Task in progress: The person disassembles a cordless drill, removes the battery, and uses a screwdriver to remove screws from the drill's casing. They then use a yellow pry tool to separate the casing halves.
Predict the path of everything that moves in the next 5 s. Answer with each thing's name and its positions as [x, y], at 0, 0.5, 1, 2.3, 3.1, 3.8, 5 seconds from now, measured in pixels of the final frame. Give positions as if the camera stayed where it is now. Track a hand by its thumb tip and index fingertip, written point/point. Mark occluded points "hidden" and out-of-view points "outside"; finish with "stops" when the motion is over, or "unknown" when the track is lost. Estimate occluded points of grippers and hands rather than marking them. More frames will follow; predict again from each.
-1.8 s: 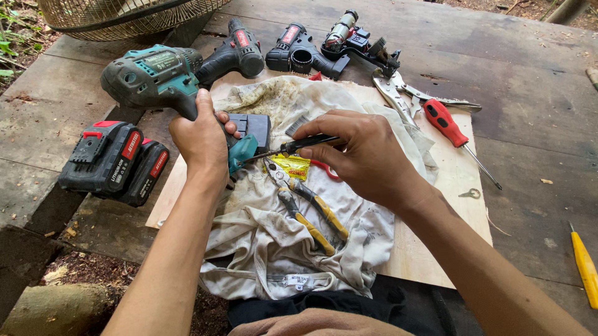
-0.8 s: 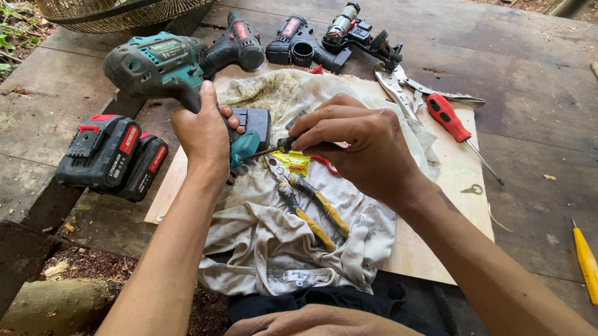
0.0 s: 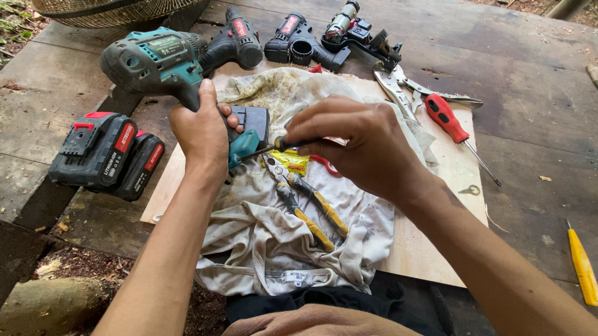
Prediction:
teal cordless drill: [182, 86] [185, 85] [192, 82] [190, 81] [188, 85] [196, 82] [202, 82]
black and yellow screwdriver: [284, 143] [291, 145] [292, 146] [285, 154] [284, 154] [284, 158] [281, 169]
left hand: [207, 79]/[218, 102] [209, 80]/[221, 101] [219, 80]/[228, 102] [219, 79]/[229, 100] [218, 79]/[227, 100] [226, 80]/[235, 106] [232, 82]/[240, 107]
right hand: [292, 149]/[287, 140] [284, 161]/[287, 130] [282, 165]/[271, 139] [277, 170]/[275, 157] [277, 165]/[284, 151] [280, 164]/[293, 165] [277, 184]/[277, 167]

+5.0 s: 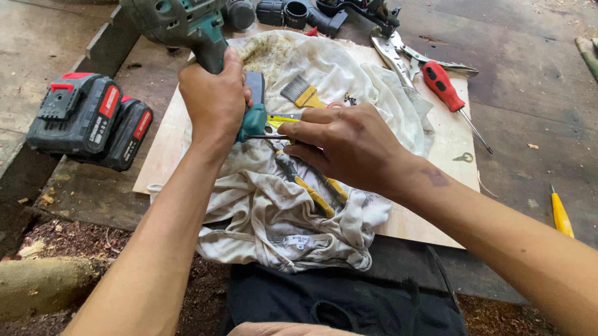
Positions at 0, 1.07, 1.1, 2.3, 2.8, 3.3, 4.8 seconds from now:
teal cordless drill: [202, 45] [202, 60] [202, 61] [205, 62] [210, 64] stops
black and yellow screwdriver: [292, 138] [296, 149] [296, 148] [288, 155] [285, 156] [296, 154] [290, 155]
left hand: [234, 46]/[242, 74] [233, 66]/[236, 83] [233, 67]/[235, 83] [235, 69]/[241, 88] [240, 70]/[242, 87] stops
right hand: [287, 154]/[287, 136] [293, 160]/[290, 141] [292, 161]/[288, 140] [286, 165]/[269, 150] [285, 165]/[268, 149] [286, 167]/[274, 153] [283, 169]/[271, 158]

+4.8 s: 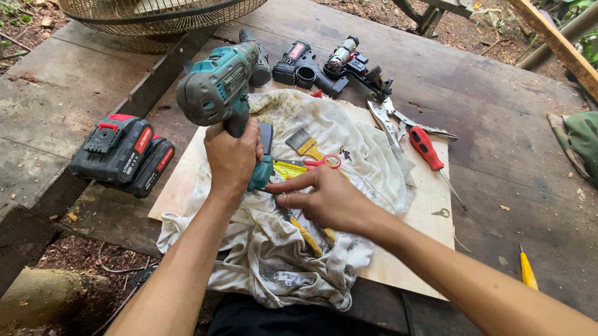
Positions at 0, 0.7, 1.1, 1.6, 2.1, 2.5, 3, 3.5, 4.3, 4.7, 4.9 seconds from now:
teal cordless drill: [232, 108] [225, 105] [225, 103] [230, 104] [225, 103] [222, 102] [226, 102] [229, 102] [210, 103] [206, 104] [212, 103]
black and yellow screwdriver: [292, 192] [291, 190] [297, 185] [297, 187] [287, 190] [288, 187] [284, 186] [295, 188] [285, 187] [276, 184] [274, 188]
left hand: [254, 117]/[255, 129] [251, 114]/[254, 130] [251, 114]/[254, 130] [254, 114]/[256, 127] [251, 114]/[254, 128] [248, 111]/[251, 126] [251, 112]/[254, 127] [254, 112]/[255, 128] [240, 108]/[241, 122] [237, 107]/[236, 120] [242, 107]/[240, 123]
right hand: [284, 205]/[273, 194] [281, 193]/[276, 184] [291, 198]/[290, 181] [288, 204]/[303, 188] [282, 195]/[293, 201] [280, 196]/[277, 182] [290, 198]/[279, 185] [285, 210]/[272, 180] [280, 197]/[270, 187] [273, 193]/[262, 182] [261, 197]/[251, 184]

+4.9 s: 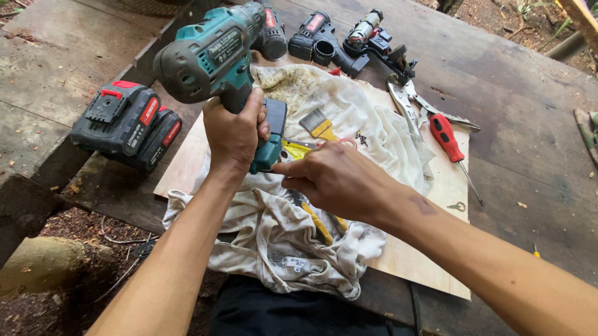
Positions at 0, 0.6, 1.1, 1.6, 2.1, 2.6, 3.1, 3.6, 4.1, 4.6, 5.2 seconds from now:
teal cordless drill: [229, 80] [220, 77] [233, 77] [236, 76] [235, 76] [238, 76] [241, 77] [238, 79] [240, 76] [246, 76] [251, 76]
black and yellow screwdriver: [292, 176] [301, 173] [297, 175] [310, 178] [309, 177] [308, 179] [308, 176] [313, 190] [314, 188] [309, 183] [307, 187]
left hand: [261, 87]/[257, 104] [253, 85]/[252, 96] [264, 86]/[261, 104] [266, 85]/[264, 101] [266, 83]/[265, 100] [269, 86]/[267, 102] [271, 86]/[268, 105] [269, 89]/[265, 103] [271, 88]/[266, 103] [275, 88]/[269, 104] [279, 89]/[277, 108]
right hand: [278, 185]/[267, 171] [295, 182]/[287, 167] [290, 186]/[275, 168] [300, 195]/[282, 163] [287, 185]/[276, 168] [296, 192]/[278, 168] [290, 191]/[278, 174] [289, 178]/[279, 180] [291, 176]/[279, 186] [298, 193]/[287, 173] [298, 185]/[285, 181]

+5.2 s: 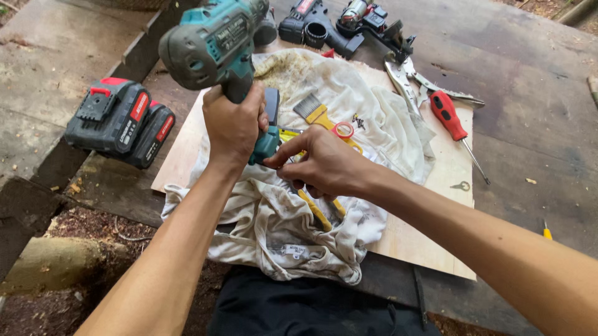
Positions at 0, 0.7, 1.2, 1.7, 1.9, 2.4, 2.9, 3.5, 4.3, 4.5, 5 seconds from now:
teal cordless drill: [232, 69] [207, 74] [222, 105] [241, 107] [246, 105] [255, 105] [260, 106] stops
black and yellow screwdriver: [297, 177] [356, 163] [351, 161] [360, 147] [354, 163] stops
left hand: [261, 81]/[261, 100] [244, 77]/[245, 81] [237, 98]/[253, 87] [242, 99]/[268, 105] [245, 94]/[274, 106] [253, 94]/[284, 106] [245, 93]/[285, 106] [245, 94]/[285, 106] [242, 90]/[284, 105] [241, 90]/[284, 106] [244, 91]/[275, 109]
right hand: [286, 175]/[274, 172] [332, 157]/[331, 134] [339, 163]/[338, 138] [346, 145]/[352, 128] [349, 130]/[354, 128] [363, 125]/[364, 125] [365, 121]/[369, 120] [362, 111]/[356, 111] [310, 103]/[300, 107] [310, 104]/[300, 110] [283, 124]/[281, 121]

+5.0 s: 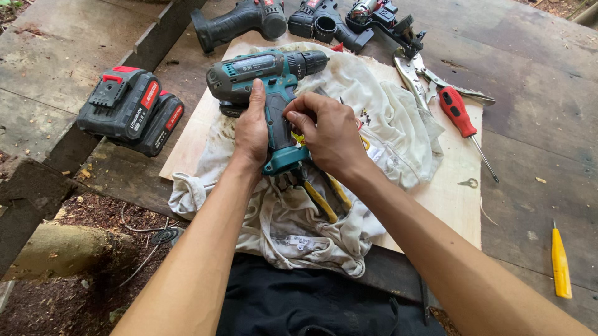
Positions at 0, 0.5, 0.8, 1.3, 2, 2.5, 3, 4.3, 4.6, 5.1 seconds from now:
teal cordless drill: [269, 93] [269, 93] [268, 93] [269, 95] [269, 95] [267, 96] [263, 97] [392, 107] [428, 120] [446, 123]
yellow pry tool: [560, 261] [560, 261] [560, 261] [560, 261] [560, 261] [560, 261] [560, 261] [560, 261] [560, 261] [569, 244]
left hand: [253, 81]/[283, 100] [253, 82]/[283, 97] [253, 83]/[282, 102] [253, 85]/[281, 99] [255, 86]/[280, 99] [252, 86]/[283, 97] [248, 81]/[286, 93] [391, 92]/[412, 112] [426, 104]/[446, 125] [445, 107]/[463, 130]
right hand: [291, 115]/[289, 112] [287, 118]/[292, 115] [286, 118]/[296, 116] [287, 119]/[294, 117] [285, 114]/[297, 114] [288, 118]/[299, 117] [343, 118]/[350, 118] [524, 200]/[526, 201] [552, 228]/[572, 231] [550, 245]/[572, 250]

